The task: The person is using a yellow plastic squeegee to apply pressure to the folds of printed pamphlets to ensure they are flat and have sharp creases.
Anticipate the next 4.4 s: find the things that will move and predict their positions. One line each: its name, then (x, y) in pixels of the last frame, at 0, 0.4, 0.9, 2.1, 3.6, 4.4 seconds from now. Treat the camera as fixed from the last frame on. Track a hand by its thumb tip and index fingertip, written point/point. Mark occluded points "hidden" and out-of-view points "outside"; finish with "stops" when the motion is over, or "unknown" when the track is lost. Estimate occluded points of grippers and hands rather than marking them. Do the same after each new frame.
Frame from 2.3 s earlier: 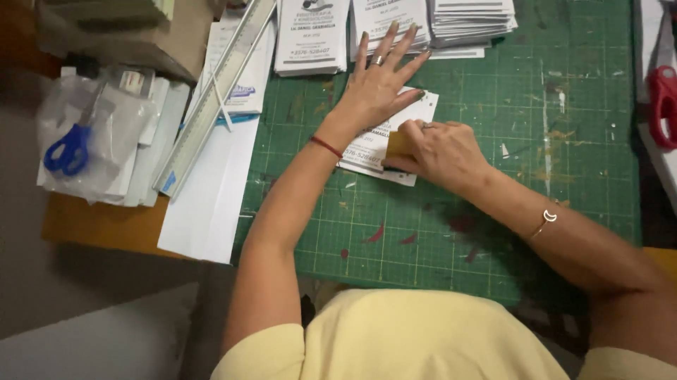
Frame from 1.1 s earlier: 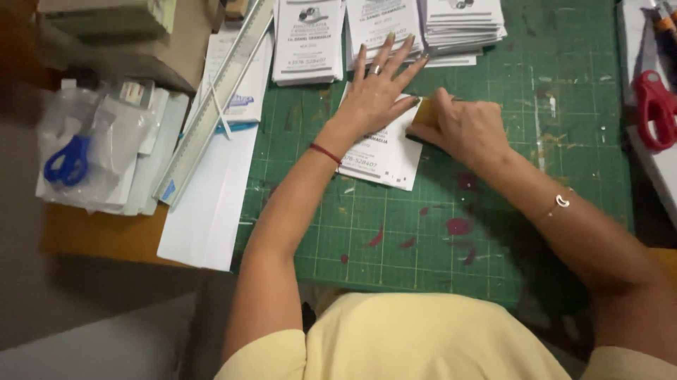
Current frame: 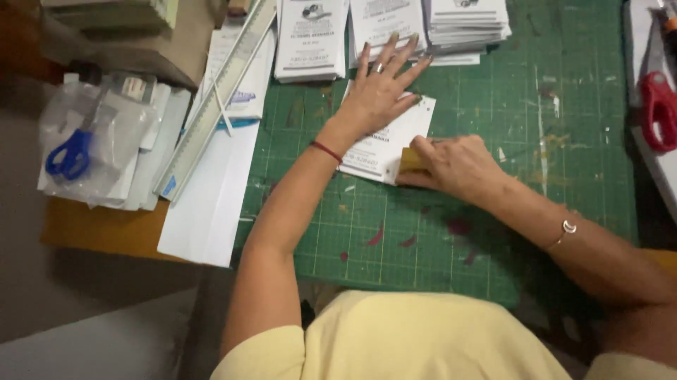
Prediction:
yellow plastic squeegee: (413, 160) (414, 131) (407, 144) (474, 107) (457, 98) (414, 100)
bundle of folded white pamphlets: (386, 137) (386, 138) (385, 137) (379, 134) (386, 91) (375, 95)
left hand: (420, 97)/(429, 56) (422, 98)/(430, 57) (421, 96)/(429, 54) (385, 122)/(394, 81) (375, 66)/(381, 43) (377, 76)/(380, 50)
right hand: (398, 180)/(425, 152) (393, 150)/(432, 132) (390, 158)/(422, 141) (457, 98)/(473, 84) (460, 78)/(462, 66) (422, 125)/(421, 69)

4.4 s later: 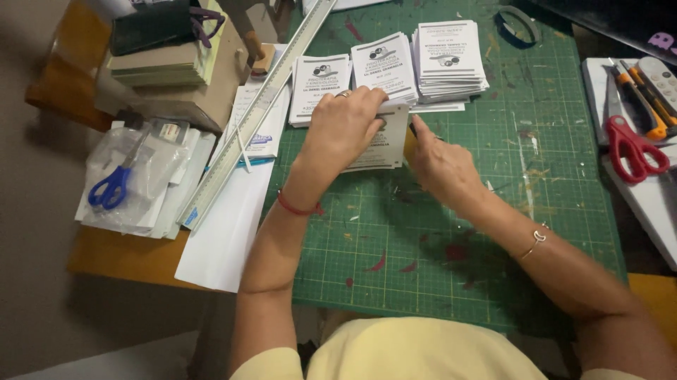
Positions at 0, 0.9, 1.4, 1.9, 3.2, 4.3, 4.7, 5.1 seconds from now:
yellow plastic squeegee: (410, 142) (419, 144) (421, 146) (422, 143) (425, 138) (423, 141) (424, 138) (443, 134)
bundle of folded white pamphlets: (376, 137) (293, 80) (315, 77) (319, 85) stops
bundle of folded white pamphlets: (383, 68) (383, 68) (383, 68) (383, 68) (389, 70) (379, 69) (386, 66) (414, 111)
left hand: (378, 123)/(380, 103) (246, 54)/(271, 17) (308, 36)/(326, 36) (357, 51)/(354, 42) (377, 74)/(391, 40) (396, 92)/(402, 66) (399, 76)/(398, 48) (414, 135)/(431, 116)
right hand: (418, 163)/(415, 117) (421, 134)/(415, 112) (423, 136)/(416, 113) (425, 134)/(417, 111) (429, 129)/(422, 101) (428, 131)/(419, 108) (428, 126)/(414, 120) (437, 101)/(425, 111)

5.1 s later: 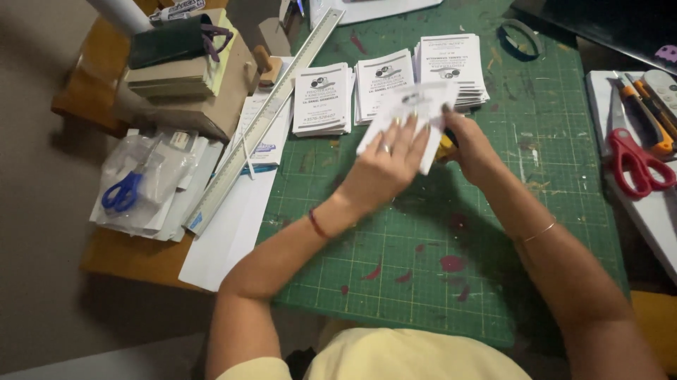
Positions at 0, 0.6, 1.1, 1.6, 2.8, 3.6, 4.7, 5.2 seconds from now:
yellow plastic squeegee: (444, 146) (440, 148) (435, 150) (456, 166) (477, 151) (472, 149) (427, 153) (424, 160)
bundle of folded white pamphlets: (407, 125) (396, 145) (395, 155) (400, 166) (397, 187) (395, 188) stops
left hand: (413, 147)/(429, 128) (387, 146)/(380, 124) (386, 158)/(378, 140) (389, 164)/(382, 138) (420, 233)/(426, 195) (417, 227)/(422, 197) (399, 164)/(416, 153) (401, 159)/(421, 153)
right hand: (438, 113)/(427, 123) (411, 149)/(416, 148) (420, 154)/(417, 149) (432, 158)/(429, 154) (476, 149)/(458, 132) (474, 150)/(460, 120) (433, 156)/(433, 150) (426, 166)/(423, 161)

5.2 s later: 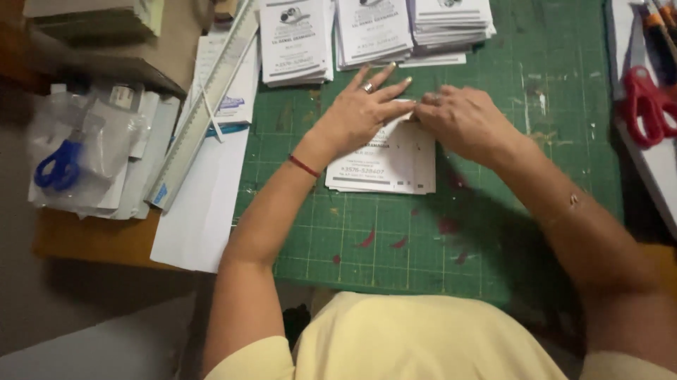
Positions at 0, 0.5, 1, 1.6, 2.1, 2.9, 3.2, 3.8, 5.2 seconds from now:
yellow plastic squeegee: (419, 112) (410, 190) (403, 134) (400, 205) (447, 128) (418, 70) (405, 131) (388, 122) (466, 87)
left hand: (392, 112)/(416, 103) (397, 116)/(415, 103) (390, 113)/(415, 104) (394, 115)/(414, 107) (406, 215)/(430, 187) (405, 224)/(425, 192) (405, 224)/(425, 190) (406, 223)/(424, 195) (396, 203)/(414, 166)
right hand: (421, 119)/(417, 113) (436, 202)/(414, 192) (426, 157)/(401, 130) (419, 211)/(403, 199) (452, 141)/(455, 116) (419, 83)/(433, 59) (408, 148)/(410, 118) (385, 140)/(398, 113) (438, 90)/(473, 60)

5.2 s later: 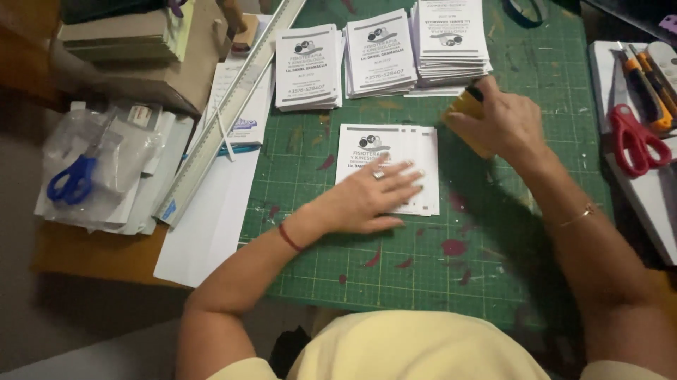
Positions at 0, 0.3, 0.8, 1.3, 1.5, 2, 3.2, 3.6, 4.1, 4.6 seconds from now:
yellow plastic squeegee: (471, 119) (474, 128) (464, 136) (469, 132) (460, 139) (440, 180) (429, 143) (458, 113) (400, 147) (412, 167)
bundle of folded white pamphlets: (387, 169) (390, 170) (391, 171) (392, 170) (391, 171) (391, 166) (381, 142) (386, 181) stops
left hand: (405, 225)/(422, 190) (372, 213)/(383, 150) (377, 215)/(385, 152) (378, 199)/(382, 138) (375, 200)/(376, 138) (380, 201)/(376, 129) (376, 163)/(380, 143) (386, 182)/(402, 179) (362, 196)/(387, 190) (364, 196)/(389, 190)
right hand: (445, 121)/(477, 95) (458, 127)/(479, 111) (444, 134)/(466, 119) (457, 115)/(479, 109) (443, 127)/(460, 118) (399, 164)/(424, 147) (423, 141)/(419, 114) (451, 115)/(459, 92) (413, 145)/(410, 140) (421, 166)/(412, 163)

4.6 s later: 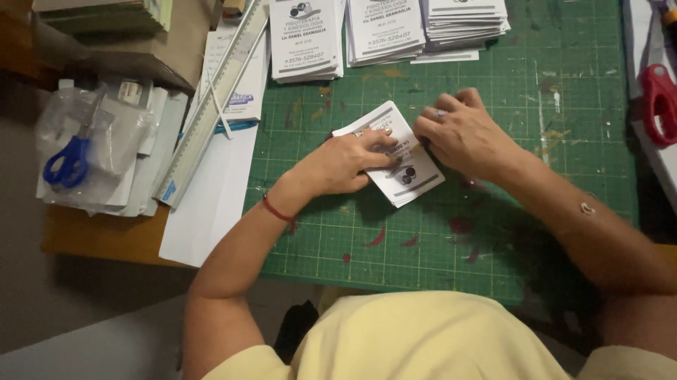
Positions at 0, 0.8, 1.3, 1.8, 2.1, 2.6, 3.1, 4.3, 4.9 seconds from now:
yellow plastic squeegee: (420, 140) (409, 147) (392, 103) (423, 54) (422, 62) (426, 61) (469, 41) (470, 38) (455, 74)
bundle of folded white pamphlets: (389, 154) (388, 157) (386, 155) (381, 85) (298, 4) (297, 24) (301, 29) stops
bundle of folded white pamphlets: (385, 17) (385, 17) (385, 17) (385, 17) (385, 17) (385, 17) (385, 17) (383, 14) (409, 44)
left hand: (368, 173)/(395, 167) (377, 170)/(395, 161) (378, 171)/(384, 172) (347, 96)/(359, 74) (280, 10)/outside (276, 19)/outside (323, 10)/outside (390, 40)/(400, 7) (403, 83)/(425, 48)
right hand: (430, 139)/(420, 136) (432, 152)/(430, 146) (401, 106)/(404, 103) (433, 53)/(432, 45) (434, 71)/(429, 57) (434, 67)/(433, 57) (461, 41)/(476, 29) (465, 40)/(480, 21) (456, 56)/(443, 46)

